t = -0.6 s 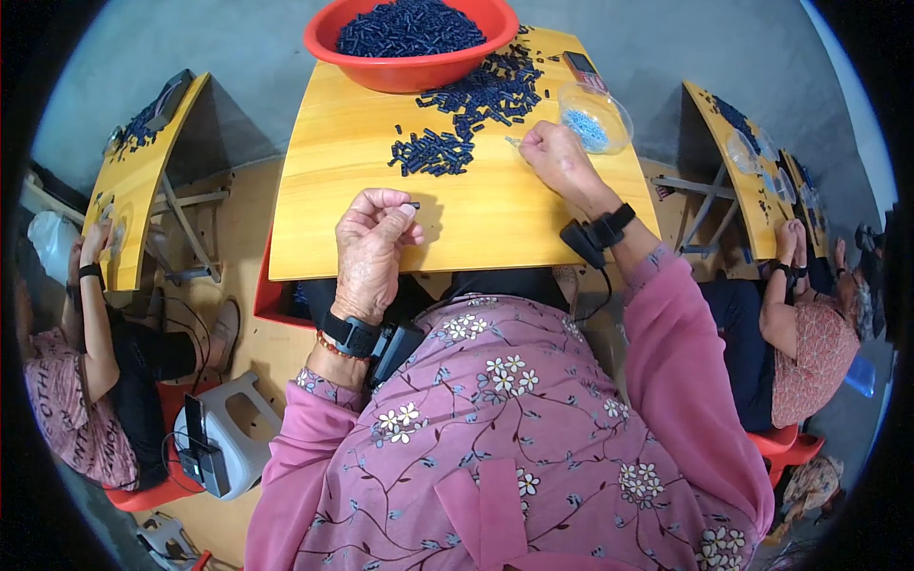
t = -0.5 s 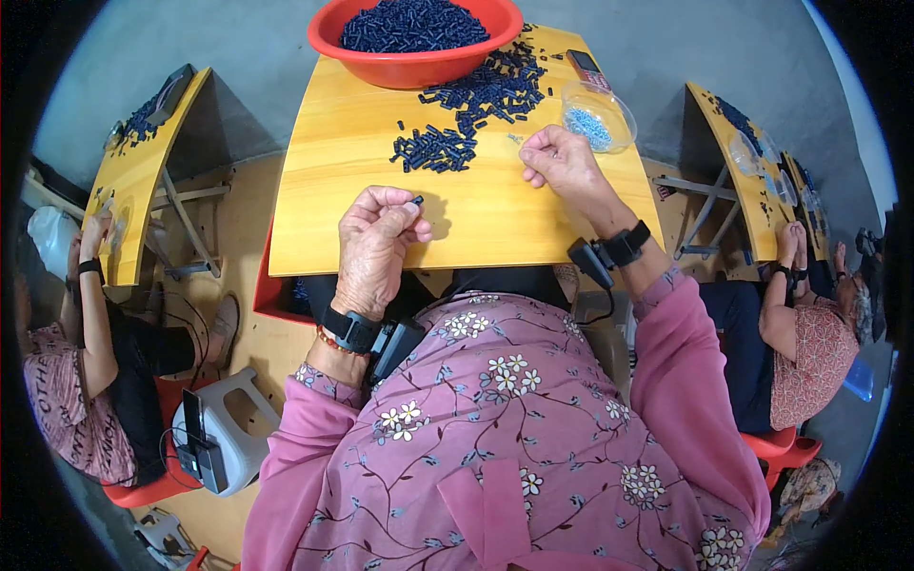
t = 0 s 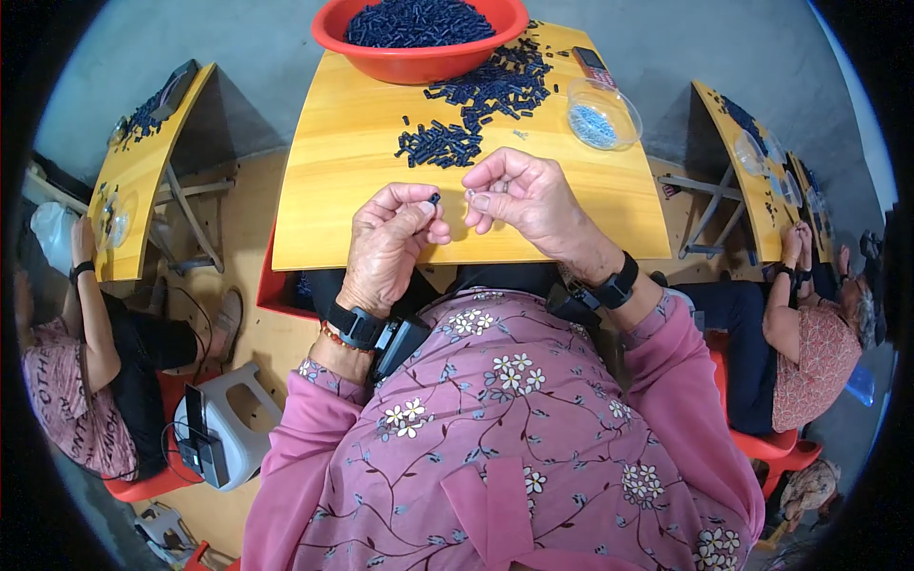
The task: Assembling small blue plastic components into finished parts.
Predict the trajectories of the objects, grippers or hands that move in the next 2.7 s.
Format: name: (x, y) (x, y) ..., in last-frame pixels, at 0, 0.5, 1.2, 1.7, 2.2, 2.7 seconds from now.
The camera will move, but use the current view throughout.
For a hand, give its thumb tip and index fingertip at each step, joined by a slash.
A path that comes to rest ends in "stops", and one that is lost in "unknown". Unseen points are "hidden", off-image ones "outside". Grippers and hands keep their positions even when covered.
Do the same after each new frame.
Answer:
tiny light blue plastic insert: (468, 194) (462, 194) (452, 200) (451, 198) (449, 197) hidden
left hand: (424, 203)/(431, 194) (430, 204)/(437, 196) (437, 209)/(436, 202) (438, 208)/(436, 205) (433, 205)/(432, 203) (443, 219)/(438, 217)
right hand: (475, 198)/(469, 185) (467, 202)/(463, 187) (462, 198)/(449, 196) (458, 205)/(450, 195) (460, 196)/(454, 192) (457, 225)/(453, 220)

